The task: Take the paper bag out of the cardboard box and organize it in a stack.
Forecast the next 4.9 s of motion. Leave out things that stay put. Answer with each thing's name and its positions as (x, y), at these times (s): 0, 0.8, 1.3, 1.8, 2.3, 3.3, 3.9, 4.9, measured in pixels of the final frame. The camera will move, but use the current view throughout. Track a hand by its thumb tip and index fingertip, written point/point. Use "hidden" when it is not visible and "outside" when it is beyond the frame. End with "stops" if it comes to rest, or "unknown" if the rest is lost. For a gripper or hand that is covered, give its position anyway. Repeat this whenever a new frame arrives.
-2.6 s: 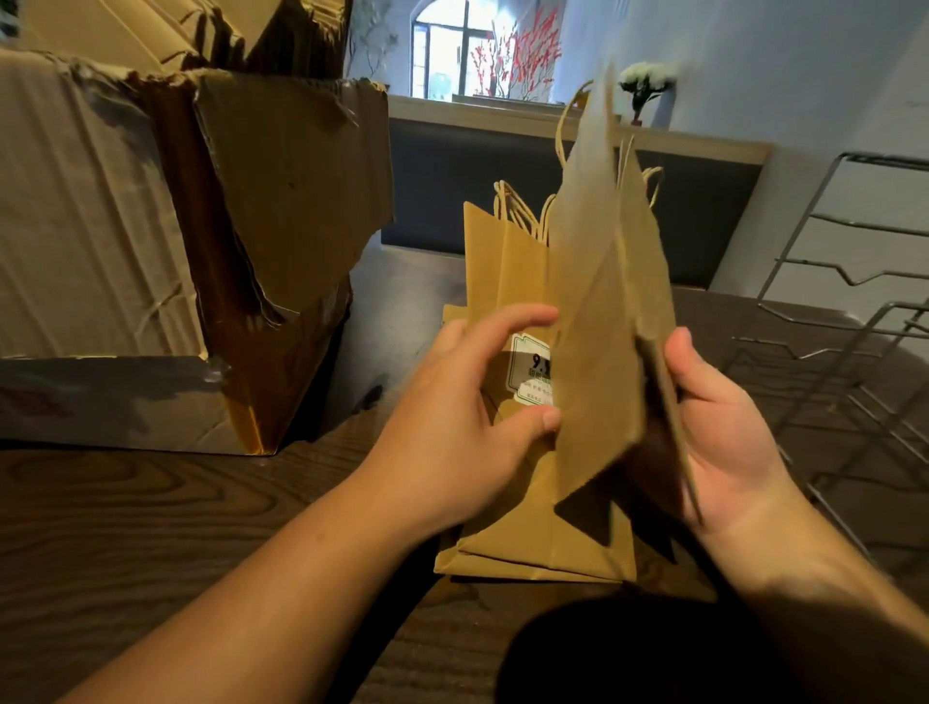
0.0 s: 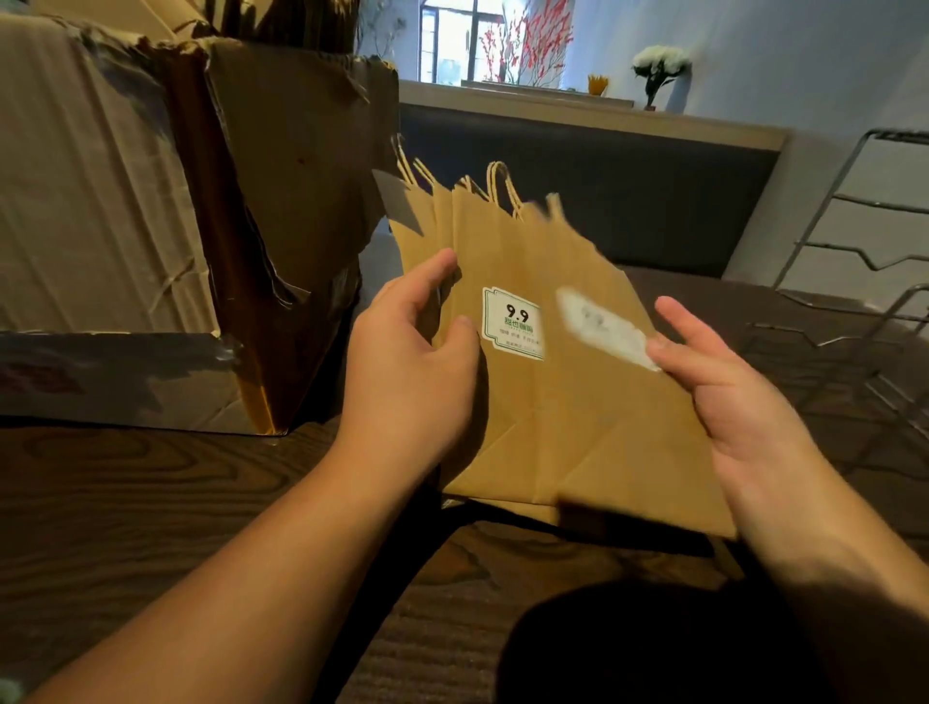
bunch of brown paper bags: (559, 370) (628, 245) (603, 269) (525, 372) (523, 383) (556, 262) (557, 247) (522, 394)
left hand: (463, 312)/(446, 239) (524, 335)/(502, 231) (544, 370)/(528, 277) (509, 360)/(486, 312) (479, 344)/(447, 320) (520, 339)/(483, 274) (528, 347)/(499, 277) (488, 335)/(469, 288)
right hand: (640, 346)/(648, 299) (714, 289)/(696, 254) (603, 381)/(632, 283) (567, 380)/(582, 334) (578, 388)/(582, 352) (582, 375)/(592, 308) (594, 360)/(609, 301) (590, 363)/(589, 323)

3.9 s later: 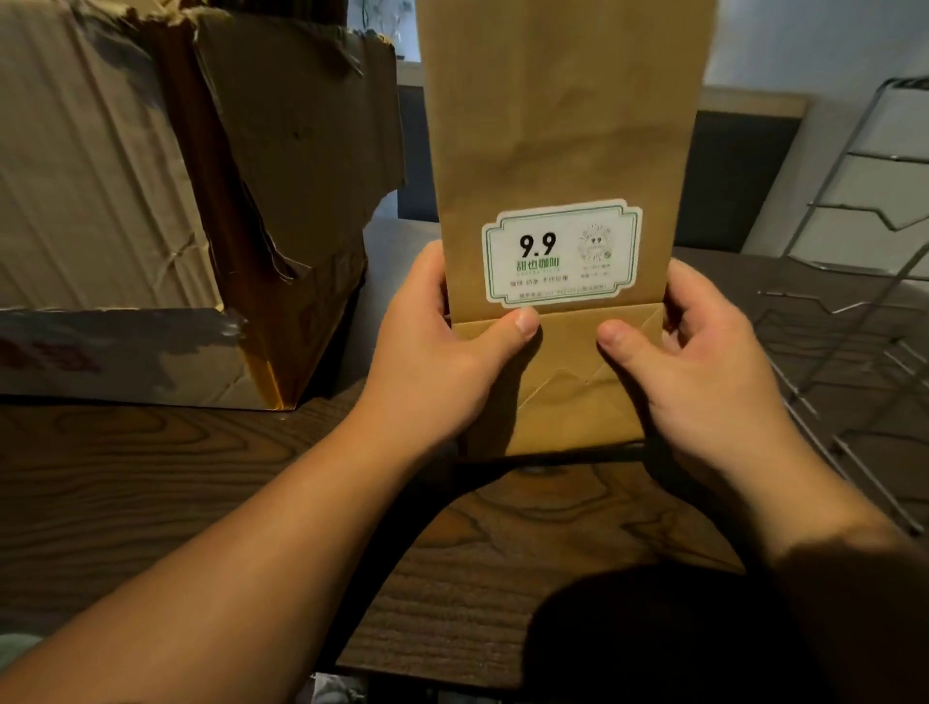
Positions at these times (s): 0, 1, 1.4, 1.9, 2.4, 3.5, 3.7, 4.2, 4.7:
bunch of brown paper bags: (559, 218) (528, 370) stops
bunch of brown paper bags: hidden hidden outside outside outside outside outside outside (346, 76)
left hand: (527, 314)/(496, 246) (488, 305)/(468, 260) (265, 62)/(276, 1) outside (47, 32)/outside outside outside outside outside
right hand: (595, 327)/(607, 265) (592, 332)/(591, 292) (373, 146)/outside outside outside outside outside outside (570, 28)/(682, 1)

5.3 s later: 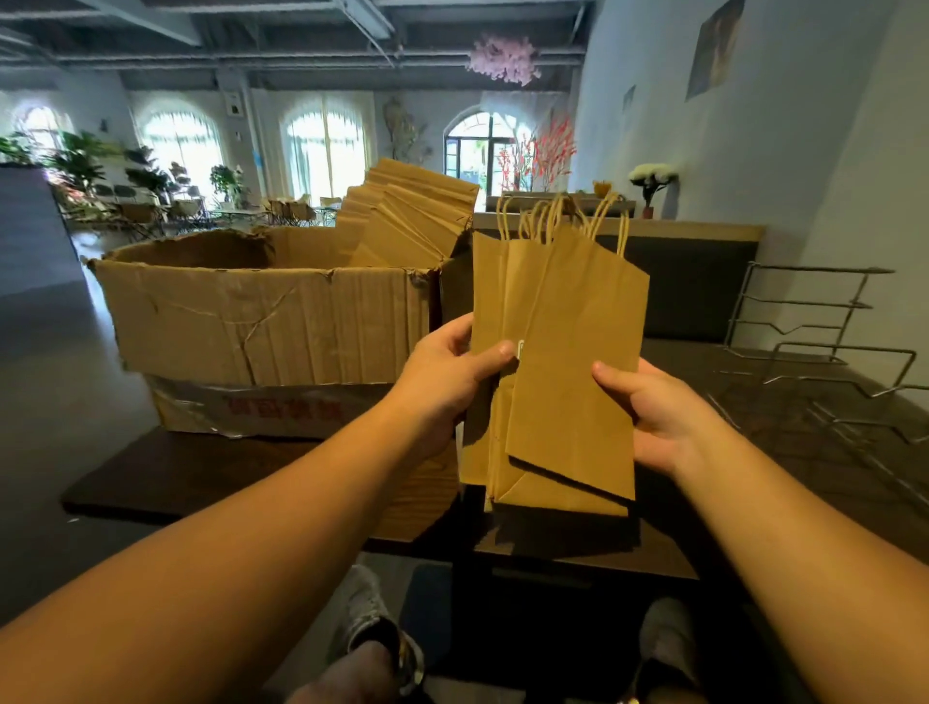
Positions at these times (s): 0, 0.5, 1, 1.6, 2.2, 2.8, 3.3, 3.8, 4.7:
bunch of brown paper bags: (559, 370) (591, 388) (581, 369) (570, 398) (571, 400) (571, 405) (590, 413) (570, 416) (580, 403)
left hand: (511, 344)/(515, 323) (504, 365)/(470, 294) (479, 383)/(473, 354) (517, 379)/(529, 386) (502, 350)/(516, 366) (483, 344)/(501, 362) (529, 370)/(522, 359) (566, 387)/(550, 391) (516, 336)/(540, 341)
right hand: (587, 368)/(584, 349) (627, 391)/(627, 378) (620, 367)/(598, 368) (614, 393)/(602, 382) (625, 407)/(615, 391) (639, 410)/(622, 396) unknown

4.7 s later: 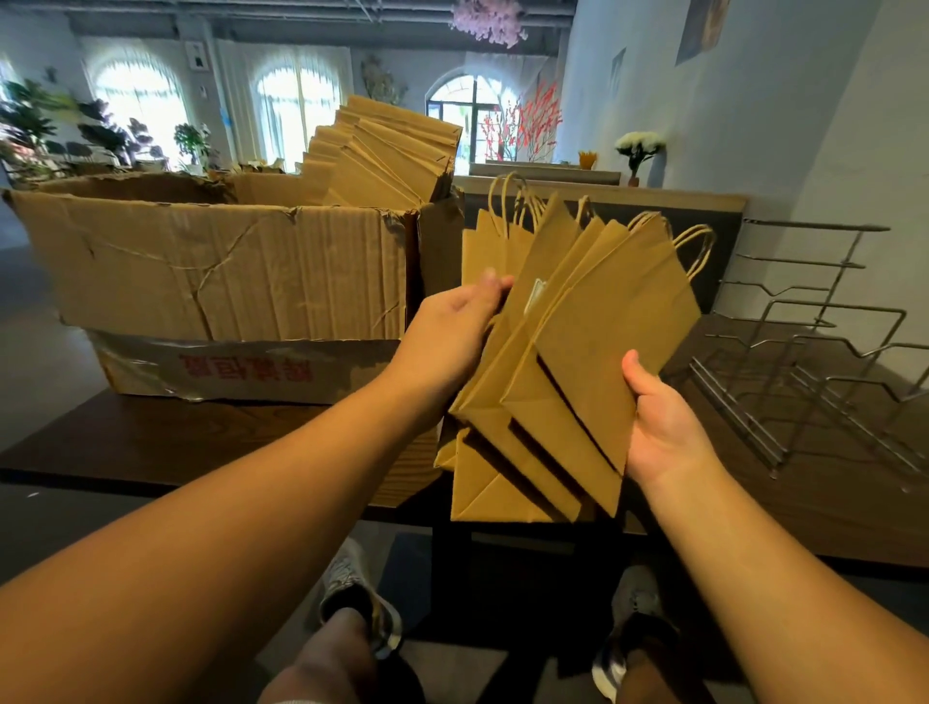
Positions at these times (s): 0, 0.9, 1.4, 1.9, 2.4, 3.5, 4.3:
bunch of brown paper bags: (566, 363) (567, 375) (563, 375) (574, 364) (537, 354) (554, 349) (551, 325)
left hand: (501, 282)/(527, 288) (496, 335)/(521, 307) (514, 336)/(506, 300) (497, 328)/(524, 284) (501, 307)/(509, 268) (522, 410)/(495, 346) (544, 354)/(531, 317)

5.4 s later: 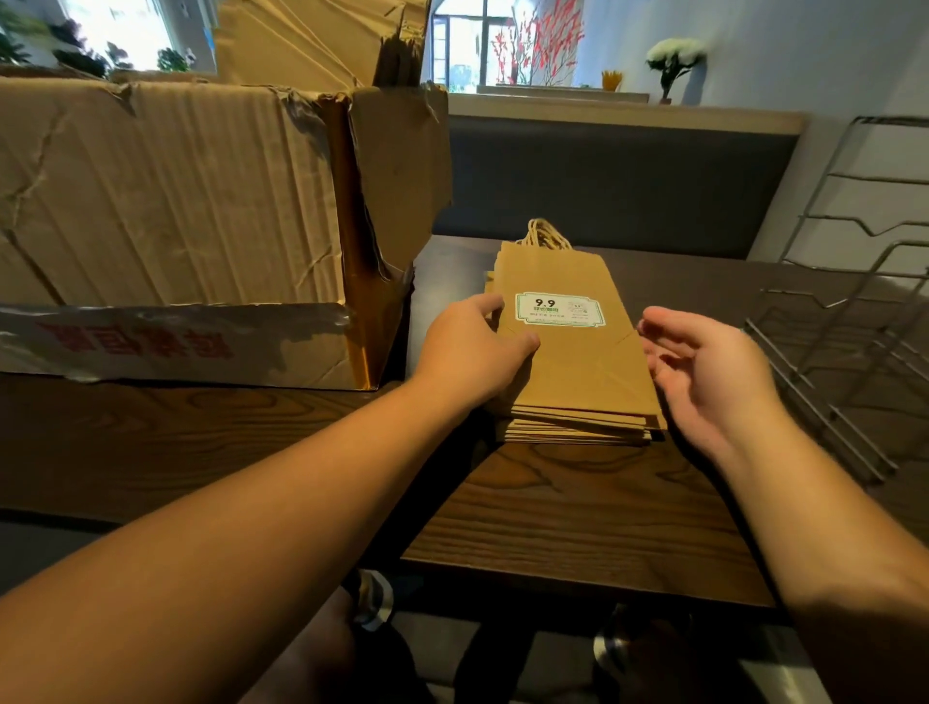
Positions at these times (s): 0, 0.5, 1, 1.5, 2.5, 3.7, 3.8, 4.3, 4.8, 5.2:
bunch of brown paper bags: (569, 331) (564, 335) (556, 333) (549, 334) stops
bunch of brown paper bags: hidden hidden hidden (314, 20) (265, 14) outside outside (576, 239) (615, 252) (585, 258)
left hand: (539, 326)/(525, 290) (531, 353)/(531, 310) (526, 338)/(524, 301) (516, 242)/(521, 152) (212, 63)/outside outside/(351, 69) outside/(369, 0) (534, 213)/(495, 120) (513, 251)/(515, 216) (504, 246)/(512, 212)
right hand: (653, 321)/(642, 311) (604, 352)/(608, 312) (596, 353)/(605, 313) (556, 250)/(575, 163) (287, 67)/(289, 46) outside (569, 56)/(559, 25) (628, 220)/(620, 193) (662, 256)/(650, 227) (664, 264)/(622, 265)

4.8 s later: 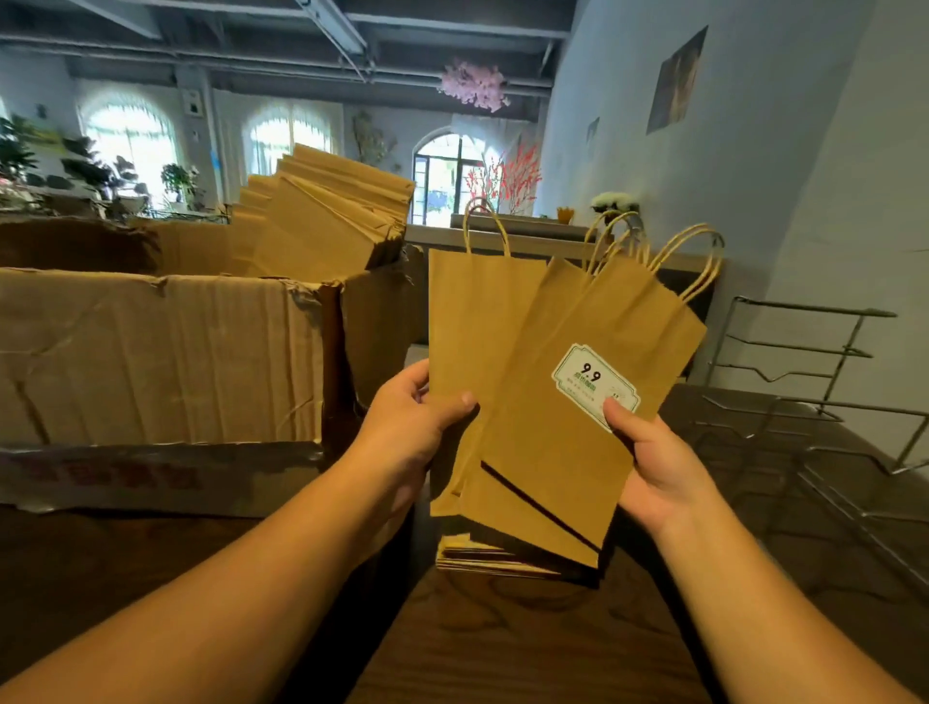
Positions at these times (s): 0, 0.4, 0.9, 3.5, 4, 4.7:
bunch of brown paper bags: (559, 399) (536, 398) (544, 419) (529, 435) (521, 448) (525, 441)
left hand: (472, 399)/(474, 369) (466, 389)/(473, 360) (505, 383)/(539, 417) (457, 373)/(504, 378) (495, 456)/(510, 418) (502, 454)/(512, 417)
right hand: (598, 403)/(586, 378) (601, 407)/(568, 403) (591, 411)/(562, 398) (589, 430)/(561, 413) (562, 436)/(562, 402) (627, 407)/(590, 388)

